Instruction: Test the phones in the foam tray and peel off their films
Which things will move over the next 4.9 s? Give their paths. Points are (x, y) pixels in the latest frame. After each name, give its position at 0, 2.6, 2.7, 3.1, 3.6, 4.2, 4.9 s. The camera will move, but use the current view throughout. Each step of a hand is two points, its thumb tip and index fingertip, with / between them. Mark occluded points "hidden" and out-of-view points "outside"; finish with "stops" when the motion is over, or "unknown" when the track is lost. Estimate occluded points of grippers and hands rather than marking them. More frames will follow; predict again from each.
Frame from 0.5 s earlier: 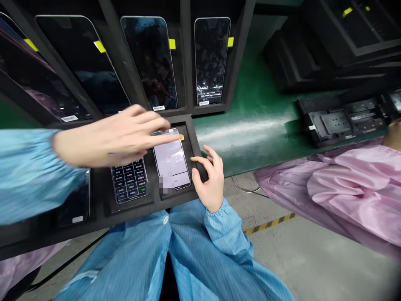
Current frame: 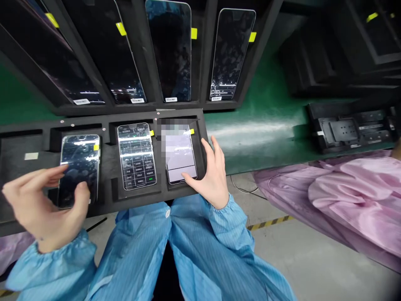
black foam tray: (108, 166) (141, 167) stops
left hand: (89, 189)/(61, 165) (22, 203)/(15, 189) (25, 201)/(16, 187) (95, 192)/(102, 174) (84, 189)/(100, 172) (79, 190)/(99, 176) (82, 190)/(105, 183)

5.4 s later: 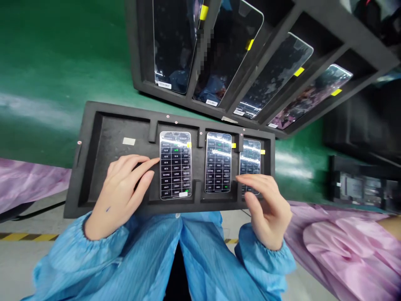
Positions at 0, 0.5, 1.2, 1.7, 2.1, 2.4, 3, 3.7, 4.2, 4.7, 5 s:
left hand: (150, 175)/(159, 160) (178, 166)/(182, 145) (181, 166)/(184, 146) (176, 164)/(177, 138) (148, 175)/(152, 159) (150, 169)/(157, 158) (148, 169)/(157, 158) (147, 169)/(157, 158) (148, 169)/(158, 158) (149, 170)/(158, 159) (162, 173)/(167, 159)
right hand: (247, 192)/(240, 181) (258, 183)/(255, 174) (258, 183)/(254, 177) (258, 184)/(255, 179) (215, 197)/(206, 185) (171, 210)/(164, 198) (179, 209)/(171, 201) (176, 207)/(169, 200) (176, 207)/(170, 200) (182, 204)/(172, 196) (197, 184)/(199, 157)

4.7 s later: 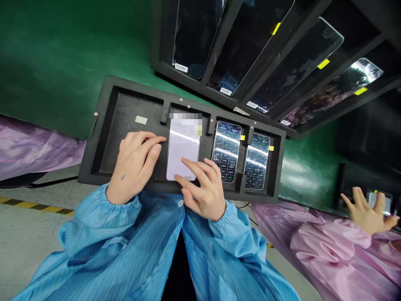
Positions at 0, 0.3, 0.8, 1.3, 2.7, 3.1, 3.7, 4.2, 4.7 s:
smartphone with silver edge: (184, 150) (184, 150) (188, 148) hidden (202, 184) (203, 186) (206, 188) (208, 190) (209, 191)
clear protective film with yellow tab: (184, 150) (184, 150) (188, 148) hidden (202, 206) (198, 225) (197, 230) (208, 206) (206, 209)
left hand: (159, 147)/(167, 140) (171, 151)/(176, 141) (184, 140)/(187, 139) unknown
right hand: (187, 185)/(178, 176) (204, 168)/(209, 141) (206, 167)/(215, 140) (252, 171)/(252, 144) (248, 269)/(236, 257) outside/(234, 261) outside/(234, 264) (249, 242)/(247, 248) (256, 240)/(248, 248)

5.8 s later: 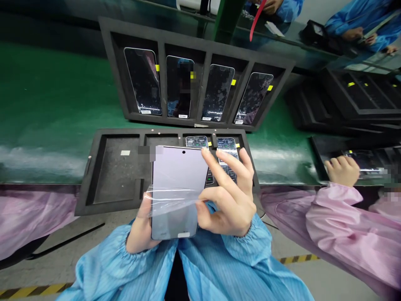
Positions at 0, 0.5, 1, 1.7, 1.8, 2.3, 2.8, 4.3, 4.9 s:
smartphone with silver edge: (179, 192) (177, 192) (177, 192) (178, 191) (179, 192) (189, 194) (188, 195) (186, 192) (184, 186)
clear protective film with yellow tab: (174, 211) (174, 211) (176, 211) (174, 208) (173, 207) (176, 204) (147, 193) (141, 191) (143, 196)
right hand: (204, 196)/(203, 202) (208, 195)/(205, 203) (208, 191)/(209, 199) (206, 205)/(203, 208) (204, 209)/(202, 211) (161, 163)/(177, 167) (174, 145)/(183, 157) (188, 155)/(178, 156) (170, 226)/(161, 152)

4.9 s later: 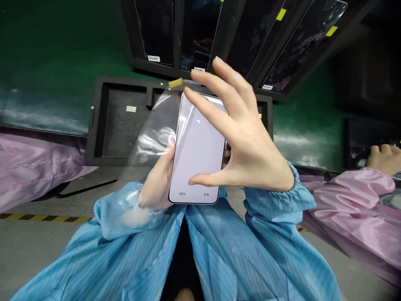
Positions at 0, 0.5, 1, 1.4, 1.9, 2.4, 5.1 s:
clear protective film with yellow tab: (157, 146) (155, 154) (174, 161) (140, 143) (142, 130) (189, 162) (191, 141)
left hand: (175, 134)/(208, 133) (178, 140)/(190, 130) (177, 140)/(196, 131) (178, 139)/(211, 137) (177, 138)/(208, 130) (175, 132)/(191, 120) unknown
right hand: (185, 184)/(180, 94) (170, 172)/(172, 97) (192, 147)/(161, 101) (183, 135)/(174, 81) (180, 128)/(171, 79) (166, 184)/(156, 106) (189, 156)/(189, 166)

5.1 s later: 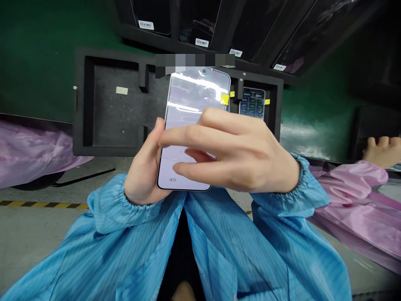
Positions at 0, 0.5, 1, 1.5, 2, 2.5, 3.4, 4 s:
smartphone with silver edge: hidden (193, 128) (190, 125) (183, 128) (186, 118) stops
clear protective film with yellow tab: (192, 128) (194, 128) (190, 125) (183, 128) (186, 118) stops
right hand: (190, 147)/(189, 158) (199, 144)/(200, 153) (263, 134)/(223, 149) (221, 138)/(218, 113) (192, 179)/(174, 161) (198, 186)/(177, 168) (193, 183)/(176, 167) (192, 181)/(177, 166)

